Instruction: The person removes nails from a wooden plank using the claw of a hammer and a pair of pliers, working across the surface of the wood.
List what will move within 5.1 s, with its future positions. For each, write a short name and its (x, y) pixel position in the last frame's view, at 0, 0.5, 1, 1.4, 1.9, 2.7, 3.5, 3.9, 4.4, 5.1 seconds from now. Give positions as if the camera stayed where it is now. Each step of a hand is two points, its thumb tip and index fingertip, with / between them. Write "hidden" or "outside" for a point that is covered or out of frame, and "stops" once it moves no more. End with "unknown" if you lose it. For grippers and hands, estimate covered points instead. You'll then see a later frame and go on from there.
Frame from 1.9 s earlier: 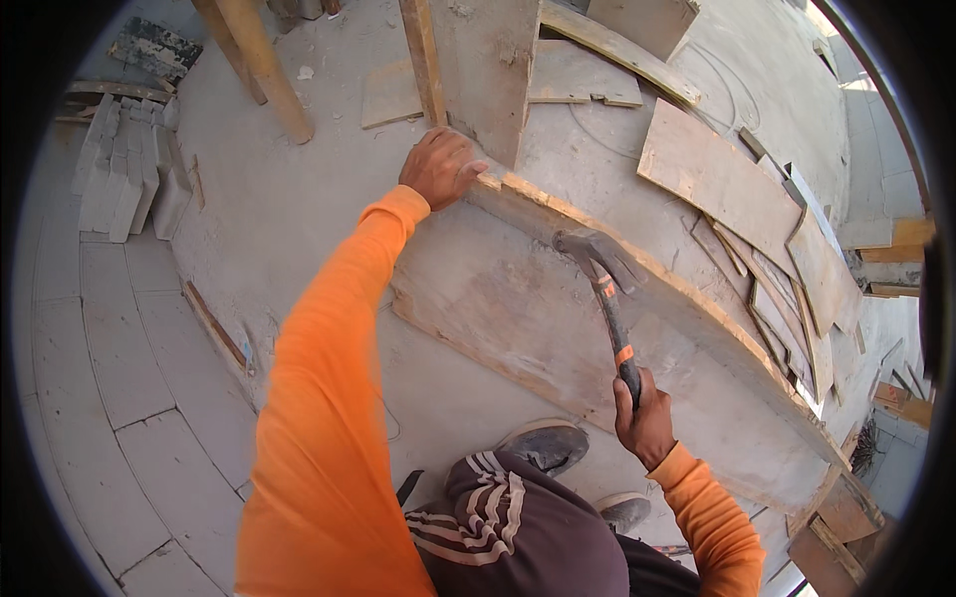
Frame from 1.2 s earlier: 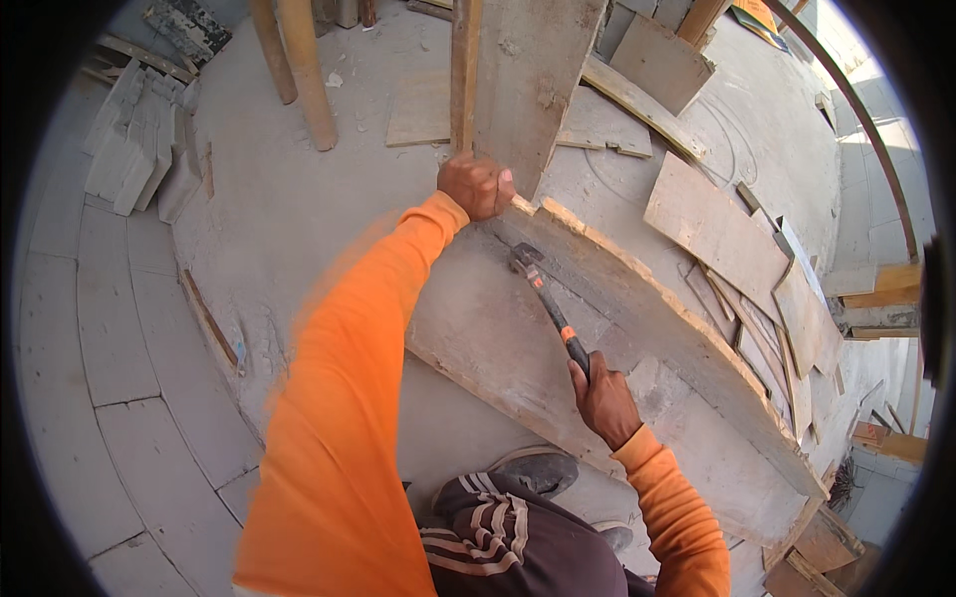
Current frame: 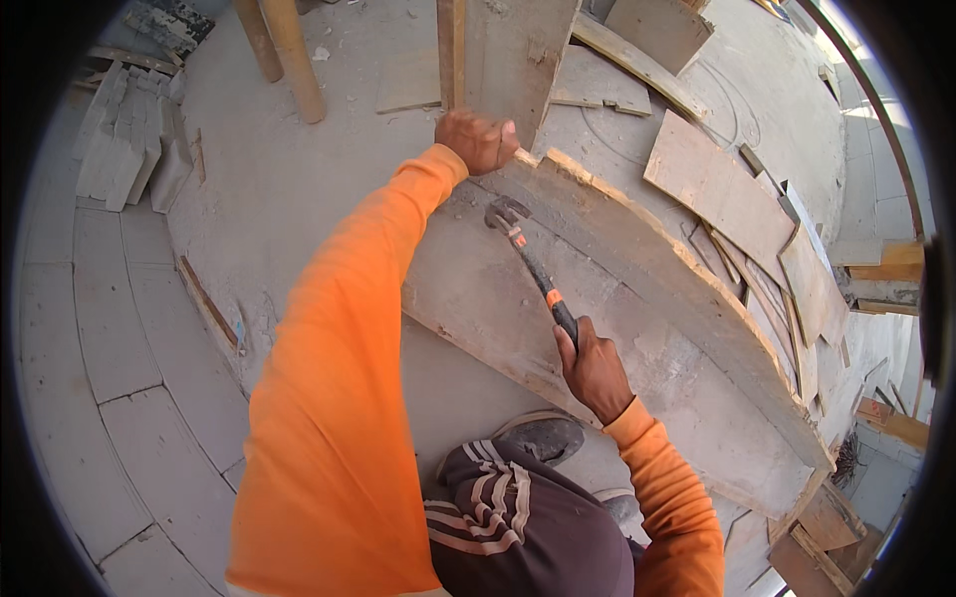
black and orange claw hammer: (541, 278) (586, 300) (553, 274) (621, 272) (621, 257) (550, 288) (572, 277) (592, 317) (719, 391) (657, 374)
long plank with grey stripe and ragged edge: (672, 281) (679, 291) (677, 287) (669, 288) (677, 290) (677, 293) (683, 284) (692, 298) (694, 282) (700, 304)
left hand: (508, 138)/(490, 152) (516, 143)/(499, 154) (517, 126)/(496, 140) (514, 134)/(493, 145) (515, 133)/(492, 145) (515, 136)/(494, 151) (514, 123)/(490, 136) (510, 137)/(485, 151) (511, 114)/(485, 129) (489, 117)/(471, 127)
right hand: (561, 347)/(580, 346) (602, 351)/(620, 351) (564, 326)/(581, 328) (570, 344)/(585, 344) (581, 341)/(597, 340) (569, 343)/(587, 346) (574, 354)/(595, 360) (609, 388)/(627, 391) (693, 446)/(701, 444) (660, 435)/(670, 439)

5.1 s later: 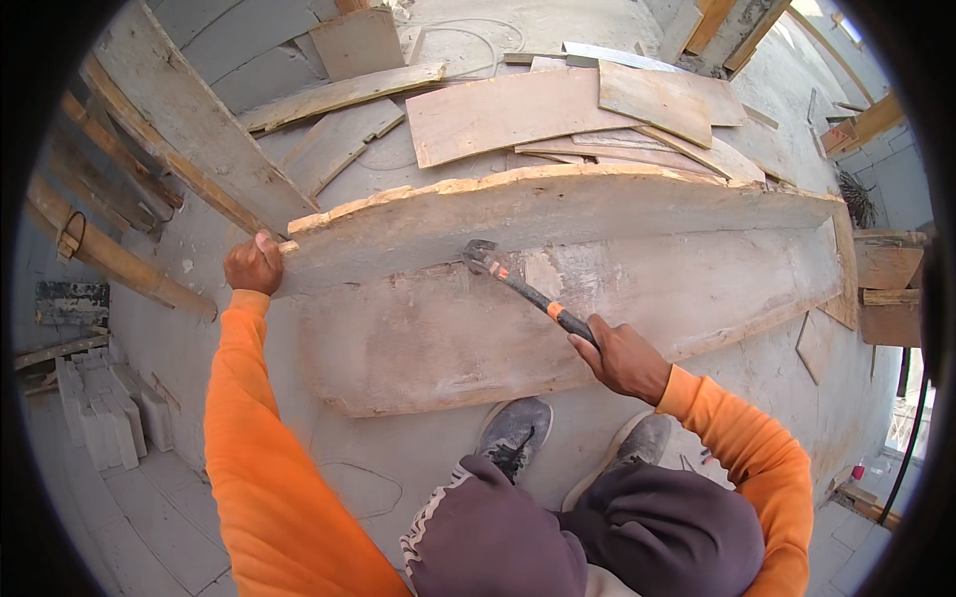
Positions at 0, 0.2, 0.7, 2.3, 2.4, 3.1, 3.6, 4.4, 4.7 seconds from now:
black and orange claw hammer: (536, 297) (626, 292) (657, 297) (804, 259) (768, 268) (820, 241) (818, 265) (735, 270) (773, 250)
long plank with grey stripe and ragged edge: (545, 206) (542, 208) (557, 205) (568, 169) (556, 165) (545, 160) (524, 123) (566, 209) (587, 199)
left hand: (266, 235)/(268, 248) (263, 239)/(264, 253) (243, 249)/(246, 264) (158, 243)/(165, 248) (151, 242)/(156, 247) (131, 246)/(117, 232) (53, 259)/(43, 235) (182, 328)/(171, 331) (246, 301)/(241, 321)
right hand: (585, 344)/(605, 338) (646, 352)/(661, 344) (678, 354)/(693, 354) (788, 291)/(780, 308) (777, 293)/(770, 313) (810, 254)/(797, 266) (800, 255)/(791, 264) (728, 255)/(704, 258) (776, 232)/(751, 233)

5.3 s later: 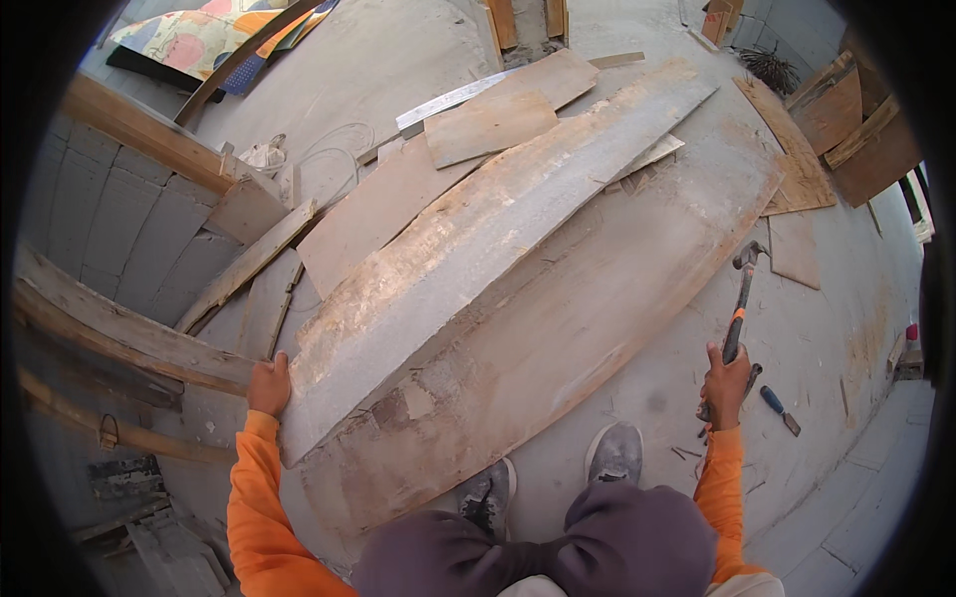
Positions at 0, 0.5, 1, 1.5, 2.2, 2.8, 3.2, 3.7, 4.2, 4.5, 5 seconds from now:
black and orange claw hammer: (738, 318) (715, 363) (700, 372) (697, 370) (701, 362) (714, 383) (719, 382) (720, 361) (702, 354) (646, 374) (647, 394)
long plank with grey stripe and ragged edge: (485, 231) (445, 234) (449, 199) (486, 155) stops
long pinkish plywood plank with nails: (545, 340) (545, 340) (545, 340) (545, 340) (545, 340) (599, 307) (605, 308) (625, 295) (592, 305) (567, 315) (564, 322)
left hand: (284, 354)/(284, 377) (281, 318)/(284, 346) (273, 286)/(265, 305) (435, 377)/(430, 376) (522, 321)/(516, 313) (564, 307)/(527, 281) (559, 306)/(522, 281) (584, 300)/(568, 275) (548, 319)/(534, 292) (544, 328)/(536, 297) (553, 334)/(545, 309)
right hand: (713, 349)/(721, 352) (707, 388)/(727, 368) (694, 397)/(710, 370) (692, 391)/(707, 370) (695, 362)/(713, 357) (711, 369)/(712, 379) (719, 372)/(714, 376) (717, 366)/(710, 352) (680, 377)/(689, 361) (668, 378)/(669, 358) (667, 404)/(669, 386)

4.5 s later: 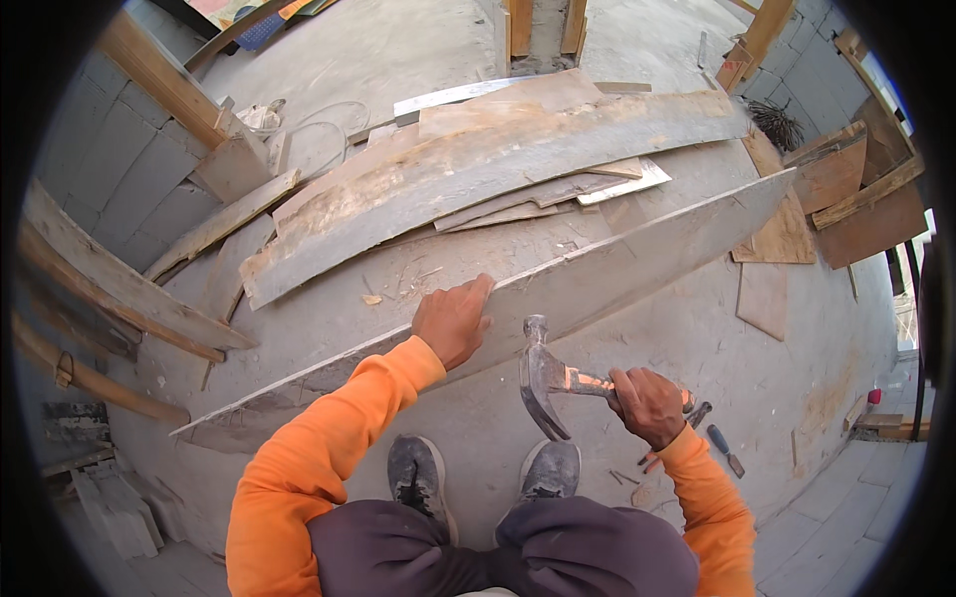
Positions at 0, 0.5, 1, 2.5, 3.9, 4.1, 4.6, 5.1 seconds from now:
black and orange claw hammer: (590, 385) (587, 404) (572, 424) (586, 415) (608, 365) (646, 373) (622, 346) (617, 381)
long pinkish plywood plank with nails: (515, 313) (510, 319) (511, 325) (518, 326) (536, 328) (538, 327) stops
left hand: (490, 323)/(486, 289) (497, 329)/(493, 302) (498, 336)/(497, 311) (504, 338)/(498, 311) (510, 345)/(502, 316) (508, 340)/(498, 307) (510, 346)/(498, 312) (503, 342)/(492, 309)
right hand: (613, 394)/(615, 372) (608, 418)/(612, 399) (607, 422)/(608, 408) (615, 402)/(616, 393) (617, 379)/(628, 364) (622, 383)/(624, 379) (607, 342)/(604, 350) (588, 368)/(584, 368)

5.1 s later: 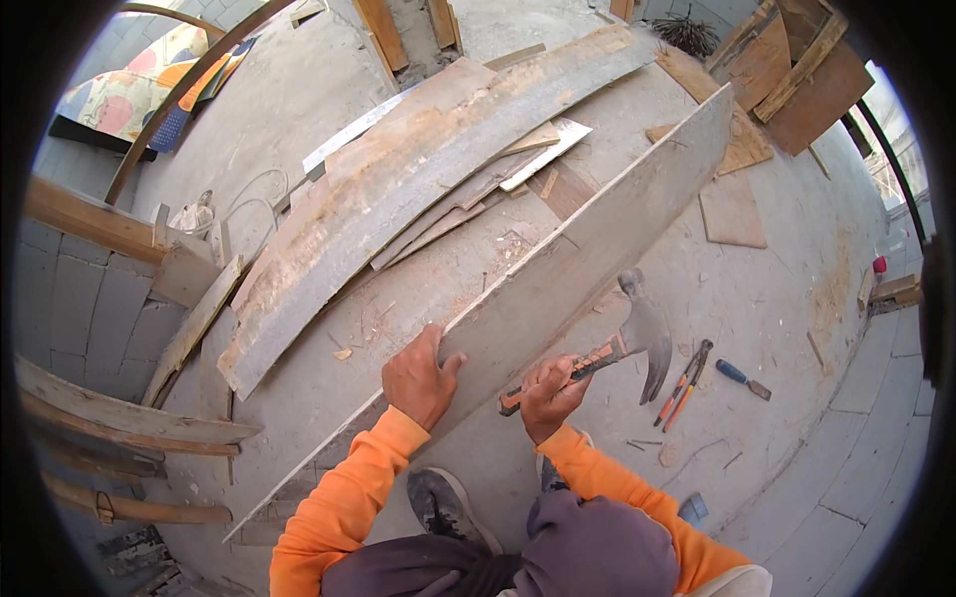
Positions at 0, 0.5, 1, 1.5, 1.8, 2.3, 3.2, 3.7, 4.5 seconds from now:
black and orange claw hammer: (592, 360) (571, 334) (582, 354) (564, 333) (591, 319) (668, 300) (638, 264) (640, 264) (694, 257)
left hand: (463, 360)/(440, 333) (459, 358)/(441, 333) (467, 363)/(443, 335) (464, 365)/(440, 337) (459, 371)/(436, 344) (409, 414)/(386, 392) (416, 407)/(388, 401) stops
right hand: (557, 357)/(555, 357) (545, 341)/(542, 347) (554, 354)/(547, 353) (545, 331)/(537, 340) (587, 319)/(572, 324) (683, 301)/(659, 293) (652, 257)/(629, 265) (649, 261)/(627, 262) (711, 246)/(696, 243)

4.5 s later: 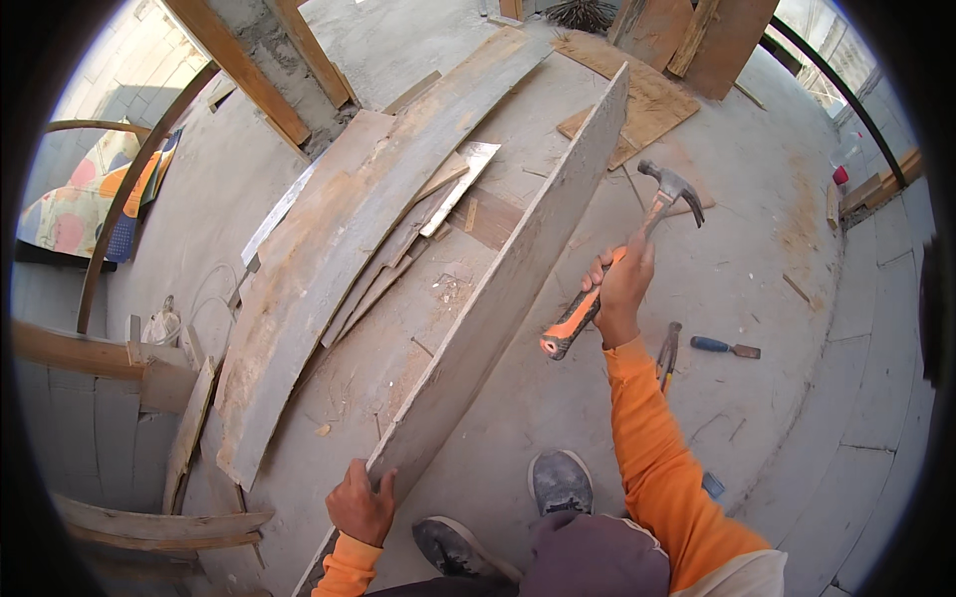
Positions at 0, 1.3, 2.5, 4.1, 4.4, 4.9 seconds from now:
black and orange claw hammer: (627, 254) (626, 182) (623, 168) (637, 187) (619, 182) (614, 180)
right hand: (642, 237)/(626, 238) (649, 161)/(634, 157) (645, 142)/(629, 144) (634, 167)/(628, 180) (622, 167)/(611, 178) (618, 160)/(611, 173)

